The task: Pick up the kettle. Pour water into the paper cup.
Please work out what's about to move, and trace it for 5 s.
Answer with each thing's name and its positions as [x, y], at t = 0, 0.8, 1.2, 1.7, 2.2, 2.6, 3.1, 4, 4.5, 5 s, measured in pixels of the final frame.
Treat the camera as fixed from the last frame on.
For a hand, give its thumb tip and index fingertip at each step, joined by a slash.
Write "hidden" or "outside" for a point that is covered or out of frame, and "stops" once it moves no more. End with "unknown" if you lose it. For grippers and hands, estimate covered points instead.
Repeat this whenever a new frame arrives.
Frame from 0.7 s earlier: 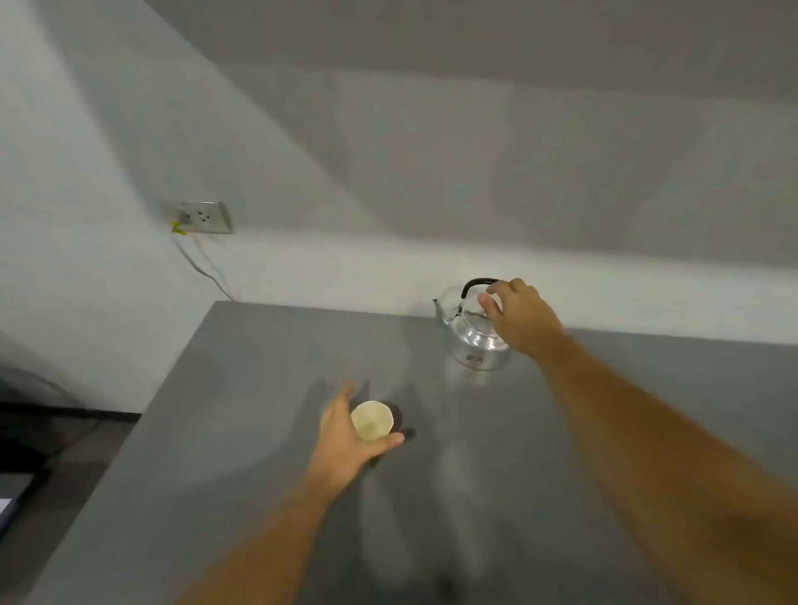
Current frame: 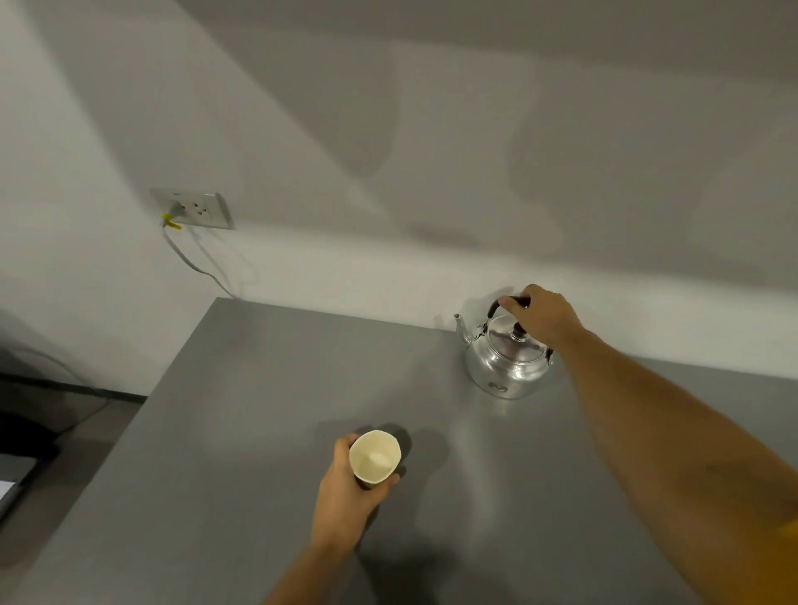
silver metal kettle with black handle: [505, 359] [507, 386] [485, 408] [471, 416] [474, 401] [474, 393] [474, 385] [472, 374] [473, 374] [474, 406]
right hand: [503, 296]/[521, 306] [506, 312]/[528, 343] [461, 334]/[487, 363] [428, 370]/[469, 384] [407, 387]/[455, 396] [404, 383]/[448, 393] [414, 382]/[457, 395] [411, 379]/[447, 392] [412, 377]/[447, 392] [422, 375]/[467, 387]

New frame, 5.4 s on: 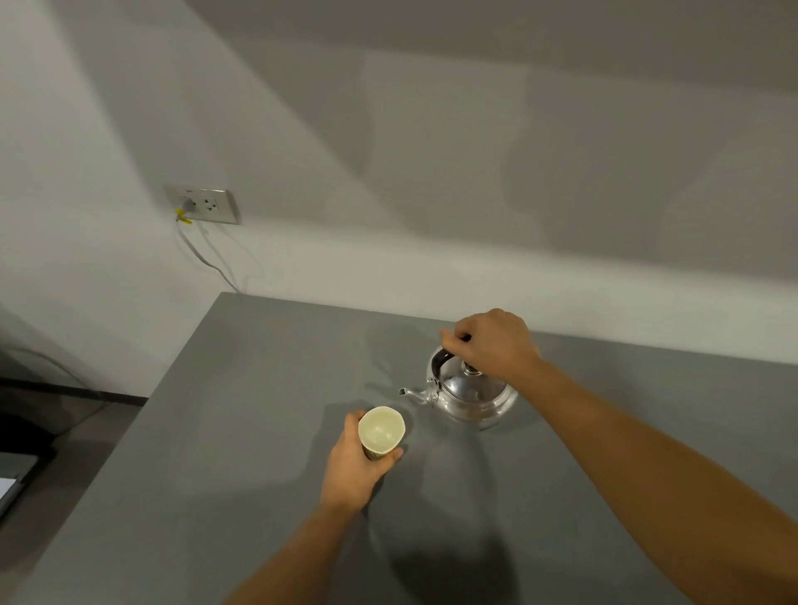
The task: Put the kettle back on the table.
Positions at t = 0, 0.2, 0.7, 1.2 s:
silver metal kettle with black handle: [473, 388] [483, 373] [492, 343] [491, 351]
right hand: [444, 330]/[476, 353] [476, 304]/[502, 333] [507, 286]/[522, 314] [495, 285]/[508, 314]

